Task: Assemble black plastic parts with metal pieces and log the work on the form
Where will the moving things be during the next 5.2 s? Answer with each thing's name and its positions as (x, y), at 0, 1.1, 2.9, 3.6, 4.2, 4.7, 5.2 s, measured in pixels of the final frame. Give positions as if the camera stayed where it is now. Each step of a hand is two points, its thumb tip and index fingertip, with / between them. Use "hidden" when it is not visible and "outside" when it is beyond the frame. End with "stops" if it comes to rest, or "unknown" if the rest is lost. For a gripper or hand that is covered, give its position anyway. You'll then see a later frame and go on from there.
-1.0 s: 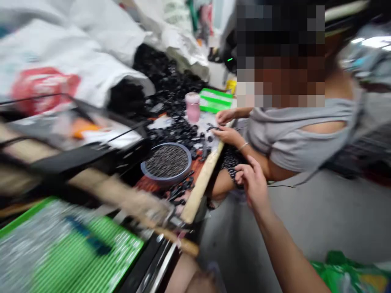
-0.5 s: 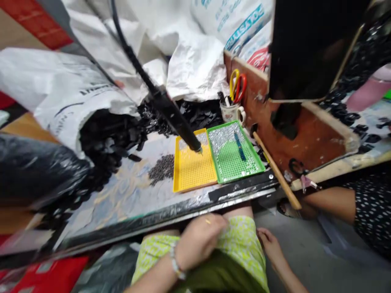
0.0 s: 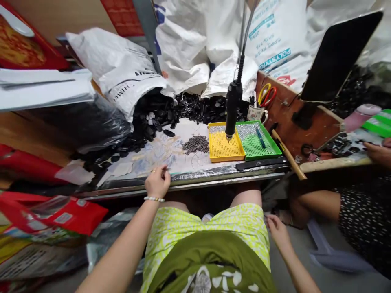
black oval plastic housing shell: (169, 133) (169, 133) (169, 133) (169, 133) (169, 133) (169, 134) (181, 136)
right hand: (269, 218)/(266, 216) (252, 222)/(250, 221) (270, 150)/(268, 144) (233, 158)/(229, 152) stops

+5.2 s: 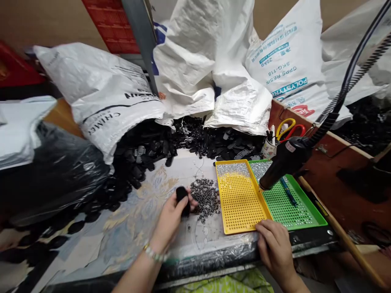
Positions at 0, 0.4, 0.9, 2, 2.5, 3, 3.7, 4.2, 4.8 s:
black oval plastic housing shell: (183, 200) hidden hidden (152, 196) (152, 196) (159, 190) (161, 236) (164, 239) (200, 241)
left hand: (189, 195)/(190, 191) (198, 148)/(195, 148) (193, 144)/(189, 143) outside outside (161, 185)/(158, 183) (158, 238)/(162, 223) (162, 242)/(165, 226) (198, 245)/(200, 226)

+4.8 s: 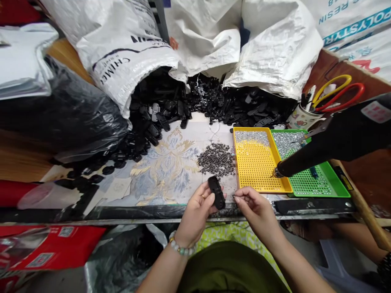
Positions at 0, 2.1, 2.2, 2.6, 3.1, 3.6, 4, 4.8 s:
black oval plastic housing shell: (216, 192) hidden (172, 168) stops
right hand: (234, 198)/(232, 197) (266, 196)/(256, 192) (266, 198)/(258, 192) (279, 191)/(281, 185) (267, 184)/(267, 179) (262, 200)/(261, 202) (258, 198)/(256, 200) (255, 201)/(252, 201)

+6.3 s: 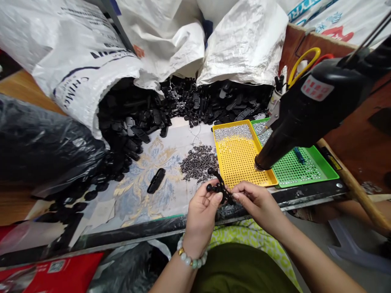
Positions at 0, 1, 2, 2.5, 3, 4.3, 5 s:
black oval plastic housing shell: (156, 181) (156, 181) (156, 181) (156, 181) (156, 181) (158, 177) (216, 193)
black plastic frame with knobbed arms: (221, 189) (223, 197) (178, 205) (230, 201) (247, 200) (243, 199) (236, 193)
left hand: (221, 193)/(216, 181) (224, 196)/(224, 180) (177, 205)/(181, 201) (231, 198)/(233, 195) (248, 201)/(248, 200) (167, 184)/(165, 176) (208, 191)/(206, 176)
right hand: (235, 195)/(232, 198) (231, 194)/(229, 199) (194, 181)/(194, 182) (240, 189)/(238, 190) (258, 192)/(255, 197) (234, 212)/(230, 198) (230, 202)/(229, 192)

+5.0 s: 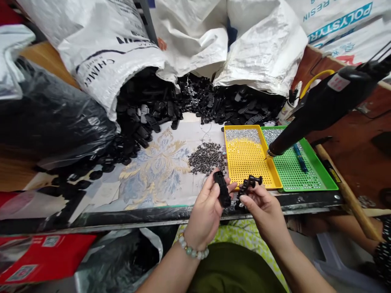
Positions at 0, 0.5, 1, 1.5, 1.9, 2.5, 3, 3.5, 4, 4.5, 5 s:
black oval plastic housing shell: (222, 189) (223, 189) (229, 197) (228, 198) (230, 197) (219, 196) (217, 198) (199, 193) (202, 193) (183, 191) (183, 191)
black plastic frame with knobbed arms: (246, 189) (242, 189) (239, 190) (239, 190) (237, 190) (226, 196) (224, 194) (200, 190) (201, 193) (175, 190) (175, 189)
black oblong plastic piece: hidden hidden hidden hidden hidden hidden hidden hidden hidden (186, 128) (172, 136)
left hand: (221, 183)/(218, 170) (224, 185)/(220, 170) (232, 197)/(230, 178) (231, 200)/(229, 181) (232, 200)/(230, 181) (219, 193)/(220, 179) (223, 190)/(224, 178) (201, 181)/(201, 175) (201, 190)/(201, 183) (174, 184)/(177, 180) (172, 182)/(176, 179)
right hand: (241, 196)/(239, 187) (238, 195)/(238, 194) (236, 194)/(236, 193) (235, 194)/(236, 193) (235, 193)/(235, 192) (227, 190)/(236, 197) (224, 189)/(230, 197) (213, 217)/(202, 206) (204, 219)/(196, 218) (183, 128)/(185, 130) (204, 119)/(204, 118)

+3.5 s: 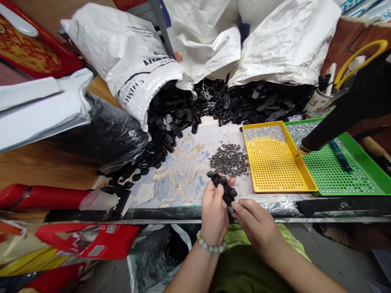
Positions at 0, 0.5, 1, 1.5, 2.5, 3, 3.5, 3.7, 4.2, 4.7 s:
black oval plastic housing shell: (222, 194) (223, 195) (199, 192) (198, 190) (199, 187) (216, 201) (216, 201) (215, 201) (213, 201) (224, 206)
black plastic frame with knobbed arms: (224, 191) (225, 194) (201, 191) (200, 190) (200, 186) (217, 199) (217, 197) (217, 197) (215, 197) (227, 206)
black oval plastic cover: hidden hidden hidden hidden (237, 113) (235, 175) (221, 197) (218, 199) (214, 198) (228, 204)
black oblong plastic piece: hidden hidden (205, 131) (193, 140) stops
left hand: (224, 183)/(224, 177) (224, 192)/(224, 184) (199, 185)/(201, 181) (197, 183)/(201, 180) (201, 180)/(201, 176) (217, 195)/(218, 184) unknown
right hand: (239, 219)/(227, 208) (230, 220)/(222, 219) (203, 132)/(204, 134) (222, 121)/(222, 120) (236, 111)/(235, 113) (246, 164)/(245, 156) (233, 214)/(225, 201) (226, 217)/(219, 206) (222, 216)/(216, 206) (230, 200)/(223, 193)

